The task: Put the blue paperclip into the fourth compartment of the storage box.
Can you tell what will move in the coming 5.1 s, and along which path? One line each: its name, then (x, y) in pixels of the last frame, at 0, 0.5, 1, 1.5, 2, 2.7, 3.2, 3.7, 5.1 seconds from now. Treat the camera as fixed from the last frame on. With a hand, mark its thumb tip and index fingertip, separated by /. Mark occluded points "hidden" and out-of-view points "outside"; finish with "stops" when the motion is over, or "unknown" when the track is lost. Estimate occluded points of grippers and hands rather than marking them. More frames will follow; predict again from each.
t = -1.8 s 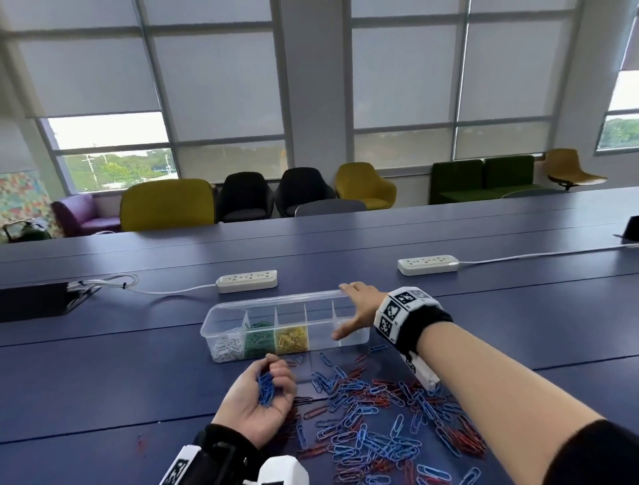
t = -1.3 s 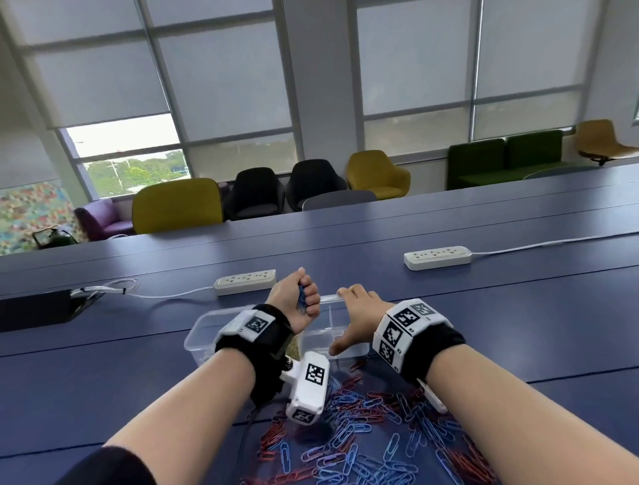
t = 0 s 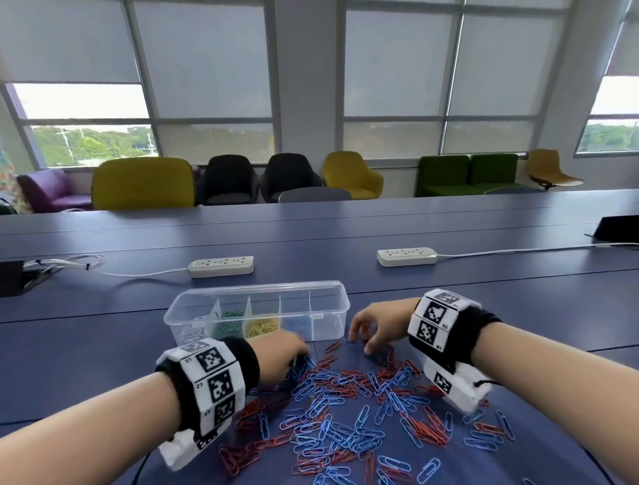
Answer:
bunch of blue paperclips: hidden hidden hidden hidden (259, 345) (246, 348) (237, 349) hidden hidden
left hand: (285, 355)/(309, 351) (289, 367)/(297, 360) (276, 348)/(283, 348) (293, 384)/(286, 381) (273, 343)/(282, 340) (278, 376)/(270, 377) (248, 344)/(259, 341) (259, 396)/(261, 387) (267, 363)/(257, 379)
right hand: (364, 354)/(351, 341) (383, 359)/(383, 347) (352, 346)/(337, 353) (319, 378)/(336, 378) (348, 339)/(355, 339) (337, 351)/(357, 348) (337, 333)/(350, 341) (289, 355)/(290, 360) (322, 333)/(327, 341)

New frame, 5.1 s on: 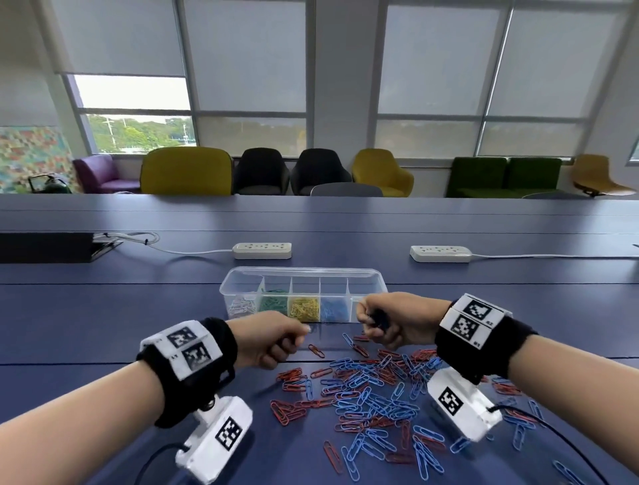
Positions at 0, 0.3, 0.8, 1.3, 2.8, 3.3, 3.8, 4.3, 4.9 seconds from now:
bunch of blue paperclips: hidden hidden hidden (266, 339) hidden hidden (294, 332) (334, 357) (304, 348)
left hand: (312, 334)/(305, 346) (310, 396)/(318, 387) (298, 326)/(295, 325) (292, 323)/(289, 322) (285, 356)/(279, 351) (281, 372)/(265, 372) (312, 318)/(299, 321) (343, 335)/(352, 327) (311, 328)/(311, 325)
right hand: (363, 313)/(369, 319) (349, 320)/(349, 334) (343, 331)/(357, 338) (356, 328)/(360, 330) (340, 333)/(337, 351) (359, 384)/(366, 379) (362, 334)/(376, 344) (327, 328)/(329, 320) (380, 403)/(382, 397)

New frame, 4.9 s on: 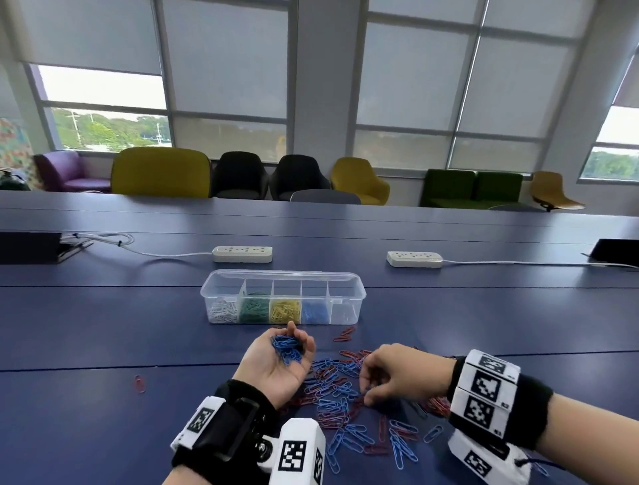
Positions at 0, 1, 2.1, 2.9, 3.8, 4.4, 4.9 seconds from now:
bunch of blue paperclips: (287, 348) (292, 357) (317, 310) stops
left hand: (293, 330)/(294, 326) (301, 336)/(312, 325) (323, 276)/(328, 279) (332, 397)/(317, 381) (310, 365)/(323, 361) (311, 351)/(321, 352) (316, 347)/(322, 351)
right hand: (359, 401)/(361, 394) (322, 305)/(331, 266) (323, 323)/(335, 266) (348, 387)/(367, 375) (358, 376)/(364, 371) (354, 351)/(358, 351) (361, 349)/(346, 362)

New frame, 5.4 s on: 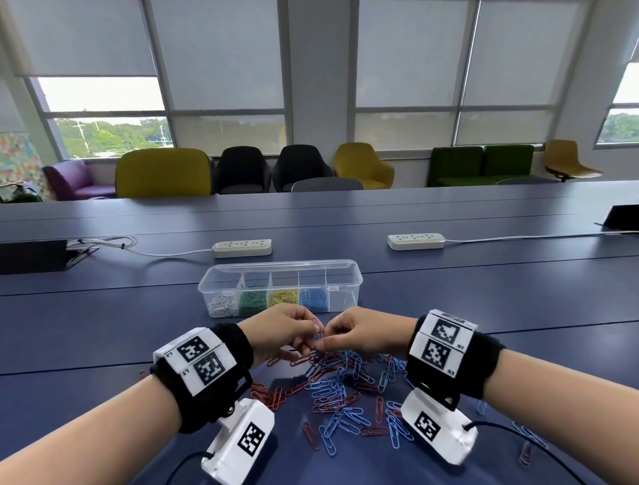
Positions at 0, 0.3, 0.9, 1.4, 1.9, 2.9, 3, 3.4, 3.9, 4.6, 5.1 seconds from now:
bunch of blue paperclips: (318, 331) (319, 333) (319, 337) (319, 340) (294, 335) hidden hidden hidden (299, 333) hidden hidden
left hand: (314, 331)/(319, 332) (298, 331)/(308, 325) (327, 326)/(317, 336) (321, 325)/(315, 329) (298, 331)/(302, 324) (325, 382)/(328, 370) (324, 379)/(329, 369) (321, 359)/(321, 356) (303, 325)/(299, 318) (317, 354)/(331, 361) (336, 431)/(328, 417)
right hand: (310, 345)/(324, 353) (319, 340)/(327, 344) (315, 343)/(328, 351) (324, 344)/(328, 351) (377, 340)/(377, 339) (361, 353)/(365, 356) (360, 348)/(368, 352) (369, 346)/(377, 357) (371, 322)/(374, 324) (340, 411)/(355, 407) (349, 411)/(359, 402)

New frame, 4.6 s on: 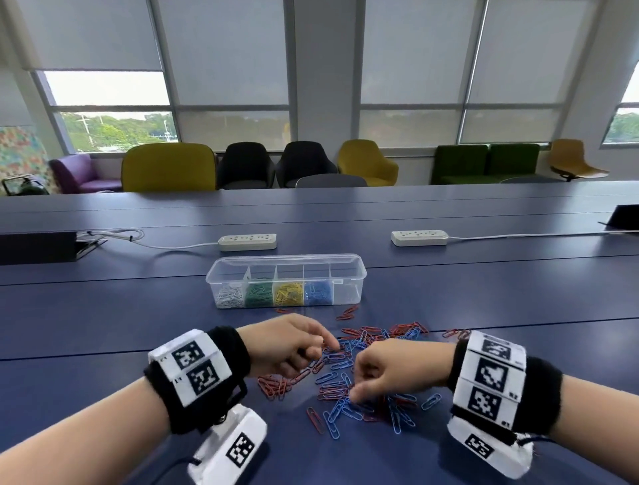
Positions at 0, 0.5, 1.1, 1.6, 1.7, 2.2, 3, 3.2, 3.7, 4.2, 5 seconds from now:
bunch of blue paperclips: hidden hidden (296, 310) (309, 336) (306, 337) (281, 325) (281, 328) (282, 330) (287, 330) stops
left hand: (323, 343)/(337, 350) (340, 417)/(333, 404) (311, 306)/(295, 307) (317, 313)/(312, 312) (313, 310)/(317, 307) (283, 305)/(290, 293) (285, 307)/(291, 297) (288, 308)/(294, 297) (291, 308)/(298, 295) (282, 308)/(266, 318) (295, 309)/(308, 297)
right hand: (344, 398)/(358, 394) (353, 398)/(362, 391) (352, 332)/(369, 338) (300, 325)/(306, 315) (292, 318)/(294, 307) (323, 380)/(327, 355) (332, 361)/(331, 362) (338, 359)/(338, 362) (300, 284)/(309, 290) (323, 372)/(332, 368) (326, 294)/(331, 237)

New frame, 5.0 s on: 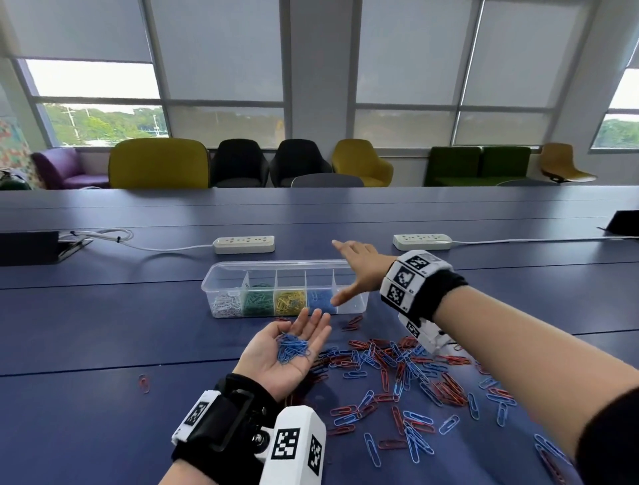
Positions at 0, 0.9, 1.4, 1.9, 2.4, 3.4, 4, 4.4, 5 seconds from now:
bunch of blue paperclips: (291, 347) (329, 303) stops
small bunch of blue paperclips: hidden hidden hidden (355, 415) (356, 413) hidden (344, 337) hidden hidden
small bunch of blue paperclips: hidden hidden hidden hidden (411, 409) hidden (443, 336) (446, 322) hidden
left hand: (300, 321)/(314, 309) (325, 266)/(335, 269) (346, 295)/(345, 297) (353, 408)/(357, 398) (343, 399)/(360, 398) (383, 447)/(372, 431) (355, 331)/(355, 329) (370, 365)/(356, 340) (361, 359)/(348, 340)
right hand: (331, 303)/(336, 242) (342, 315)/(342, 259) (352, 280)/(360, 261) (403, 454)/(407, 402) (417, 408)/(398, 393) (408, 352)/(432, 363) (424, 327)/(433, 340) (440, 329)/(444, 329) (365, 353)/(356, 343)

